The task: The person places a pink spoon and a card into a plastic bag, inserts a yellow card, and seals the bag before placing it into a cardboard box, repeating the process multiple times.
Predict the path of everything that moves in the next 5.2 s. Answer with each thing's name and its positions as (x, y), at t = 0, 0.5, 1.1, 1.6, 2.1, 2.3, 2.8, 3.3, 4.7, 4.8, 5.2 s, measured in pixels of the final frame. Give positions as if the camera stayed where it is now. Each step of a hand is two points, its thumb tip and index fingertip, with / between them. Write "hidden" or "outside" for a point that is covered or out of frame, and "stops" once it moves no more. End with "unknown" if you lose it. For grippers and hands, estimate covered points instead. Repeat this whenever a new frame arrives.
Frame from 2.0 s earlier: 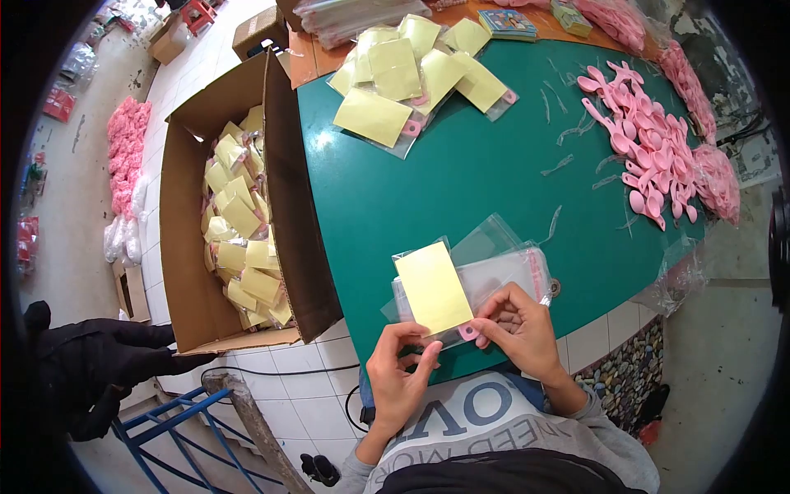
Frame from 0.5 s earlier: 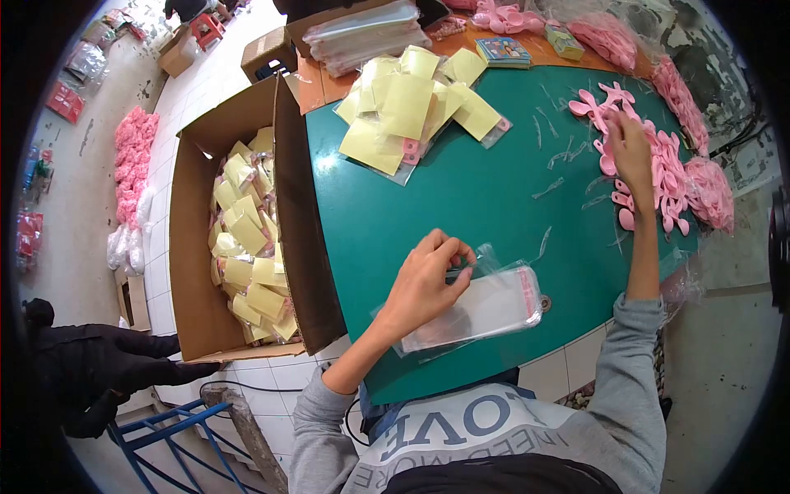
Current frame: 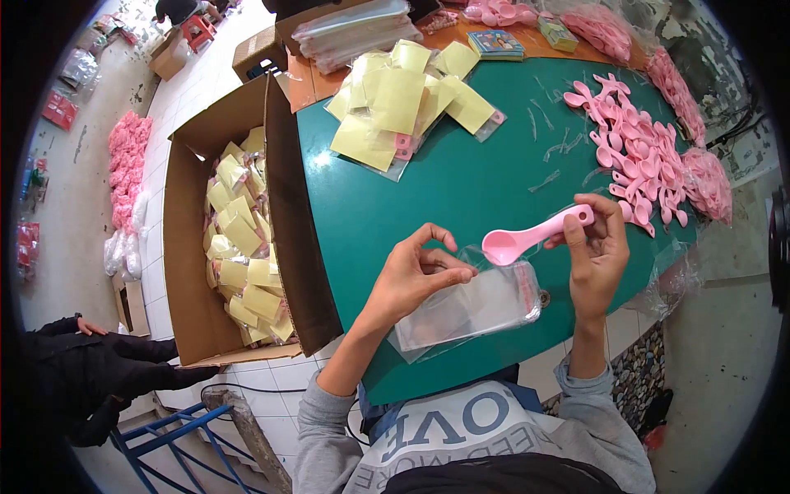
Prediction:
clear plastic bag: (454, 282) (460, 274) (463, 276) (483, 284) (392, 324) (336, 328) (423, 250) (445, 298) (463, 312) (463, 311) (445, 272)
pink plastic spoon: (536, 235) (515, 243) (494, 261) (493, 288) (395, 304) (337, 308) (408, 285) (446, 302) (459, 327) (460, 325) (463, 313)
picture card with yellow back: (496, 42) (496, 42) (496, 42) (496, 42) (496, 42) (489, 37) (478, 37) (498, 288) (455, 308) (455, 308) (444, 256)
left hand: (469, 270)/(453, 250) (471, 272)/(466, 242) (472, 267)/(474, 242) (446, 262)/(477, 259) (323, 272)/(400, 285) (284, 268)/(358, 291) (408, 227)/(442, 232) (458, 278)/(470, 264) (429, 321)/(404, 260) (426, 317)/(400, 257) (420, 326)/(404, 282)
right hand: (568, 218)/(574, 199) (546, 227)/(555, 206) (521, 238)/(536, 208) (624, 207)/(587, 183) (515, 39)/(530, 47) (505, 38)/(519, 42) (536, 54)/(529, 50) (539, 269)/(536, 252) (514, 325)/(493, 310) (513, 320)/(494, 310) (476, 350)/(473, 312)

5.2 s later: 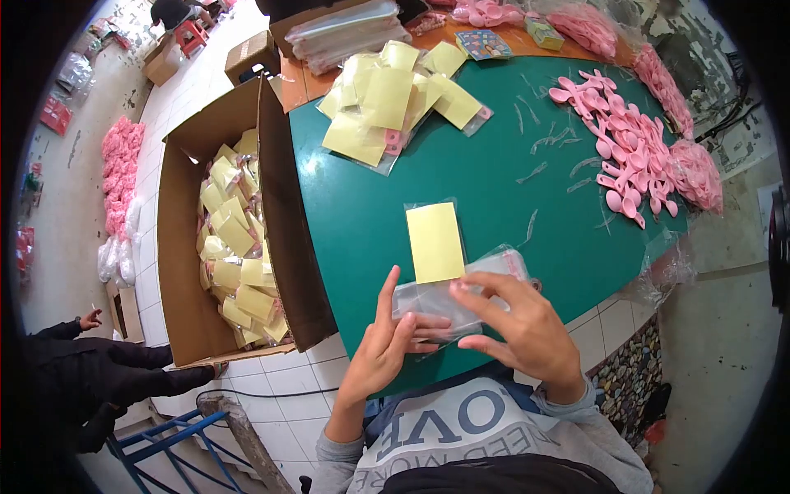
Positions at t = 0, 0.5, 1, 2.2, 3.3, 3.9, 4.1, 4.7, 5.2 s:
clear plastic bag: (436, 259) (436, 262) (434, 274) (437, 279) (436, 276) (461, 227) (429, 94) (435, 112) (435, 112)
pink plastic spoon: (455, 299) (459, 286) (450, 301) (464, 314) (466, 311) (506, 261) (452, 121) (439, 146) (439, 146)
picture card with yellow back: (434, 242) (435, 247) (432, 257) (436, 274) (435, 271) (457, 222) (427, 88) (436, 107) (436, 107)
clear plastic bag: hidden hidden (479, 281) (479, 281) (479, 281) (479, 281) (479, 281) (464, 274) (441, 269)
pink plastic spoon: hidden hidden hidden hidden (571, 94) (571, 94) (571, 94) (568, 98) (518, 216)
left hand: (412, 315)/(396, 272) (421, 332)/(408, 287) (421, 320)/(439, 303) (431, 324)/(419, 317) (205, 260)/(246, 297) (314, 256)/(326, 303) (429, 283)/(410, 279) (463, 271)/(463, 252) (450, 251)/(441, 257)
right hand: (469, 336)/(465, 296) (440, 347)/(443, 334) (596, 201)/(591, 191) (475, 304)/(480, 298) (475, 300)/(468, 277) (511, 241)/(499, 221) (511, 120)/(496, 106) (570, 94)/(571, 89) (539, 226)/(519, 194)

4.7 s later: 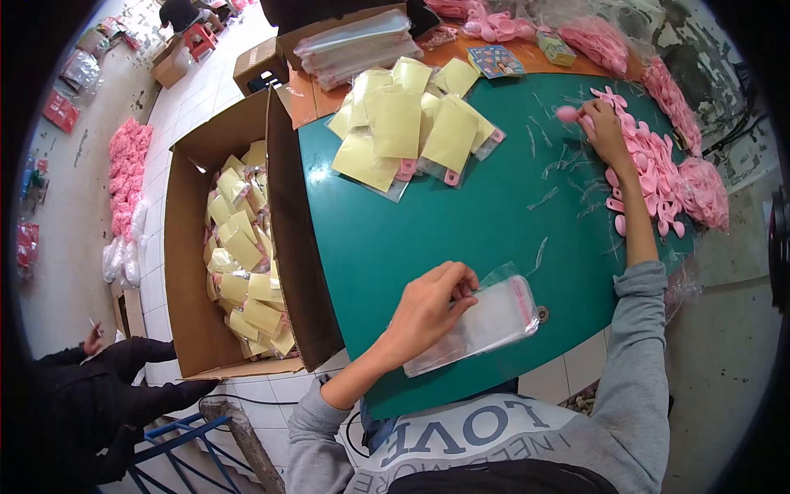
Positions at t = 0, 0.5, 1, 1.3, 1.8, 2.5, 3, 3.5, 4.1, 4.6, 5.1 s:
clear plastic bag: (474, 309) (452, 306) (441, 302) (453, 319) (446, 357) (445, 351) (460, 318) (462, 328) (445, 303) (403, 358) (423, 293)
pink plastic spoon: (580, 119) (528, 250) (521, 260) (513, 269) (500, 315) (506, 325) (511, 292) (494, 298) (452, 299) (406, 354) (421, 305)
picture card with yellow back: (495, 59) (495, 59) (495, 59) (495, 59) (495, 59) (495, 59) (495, 59) (495, 59) (495, 59) (497, 57) (497, 227)
left hand: (472, 301)/(473, 282) (460, 284)/(451, 288) (464, 288)/(462, 292) (467, 299)/(461, 297) (477, 337)/(481, 312) (475, 342)/(482, 300) (471, 321)/(467, 300) (465, 306)/(475, 301) (422, 266)/(454, 270) (355, 340)/(421, 350) (419, 262)/(448, 274)
right hand: (583, 116)/(584, 110) (548, 261)/(531, 229) (543, 265)/(546, 251) (539, 271)/(540, 262) (522, 308)/(519, 299) (528, 316)/(526, 309) (523, 283)/(532, 257) (501, 291)/(527, 259) (518, 294)/(466, 240) (505, 60)/(518, 61) (532, 210)/(531, 187)

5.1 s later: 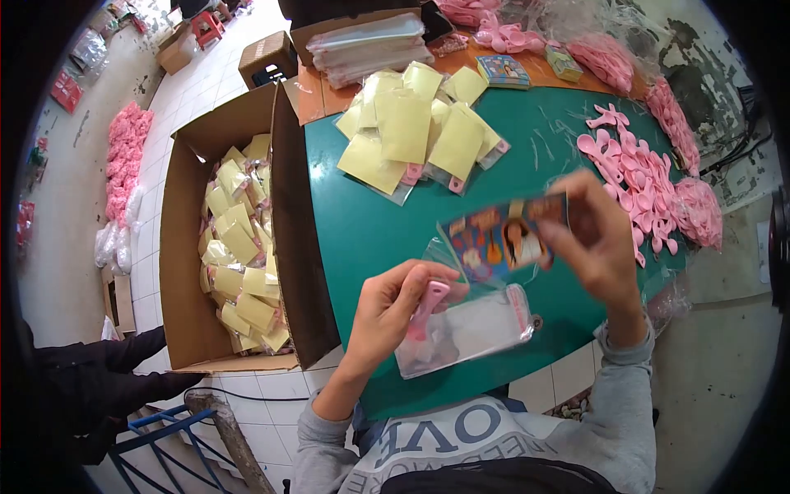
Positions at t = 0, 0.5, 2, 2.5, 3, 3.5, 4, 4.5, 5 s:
clear plastic bag: (432, 296) (474, 339) (475, 312) (439, 314) (443, 327) stops
pink plastic spoon: (426, 309) (474, 347) (445, 291) (438, 340) (446, 356) (448, 357) (449, 361) (454, 362) (446, 358)
picture card with yellow back: (506, 237) (500, 325) (466, 299) (441, 300) (444, 316) (446, 316) (445, 320) (442, 320) (438, 314)
left hand: (426, 267)/(452, 279) (479, 322)/(488, 274) (426, 342)/(398, 292) (420, 388)/(403, 341) (444, 420)/(414, 356) (434, 400)/(413, 342) (432, 391)/(414, 337) (433, 378)/(435, 333) (422, 370)/(448, 352)
right hand: (539, 223)/(539, 201) (497, 341)/(512, 319) (493, 354)/(501, 324) (438, 393)/(437, 377) (441, 405)/(444, 392) (445, 403)/(448, 386) (445, 407)/(448, 398) (459, 415)/(457, 405) (673, 193)/(668, 192)

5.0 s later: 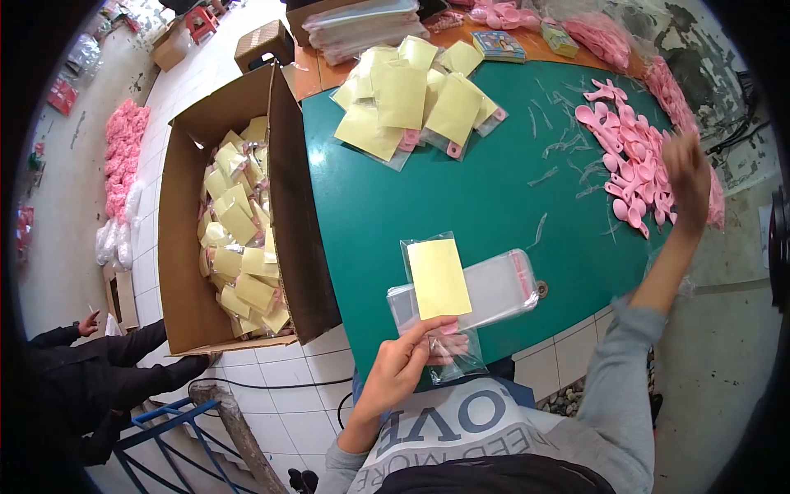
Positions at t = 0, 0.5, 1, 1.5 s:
left hand: (424, 338)/(451, 318) (414, 338)/(434, 320) (437, 350)/(432, 342) (433, 342)/(424, 335)
right hand: (673, 158)/(668, 157) (483, 332)/(477, 323) (486, 338)/(487, 329) (476, 317)/(479, 318)

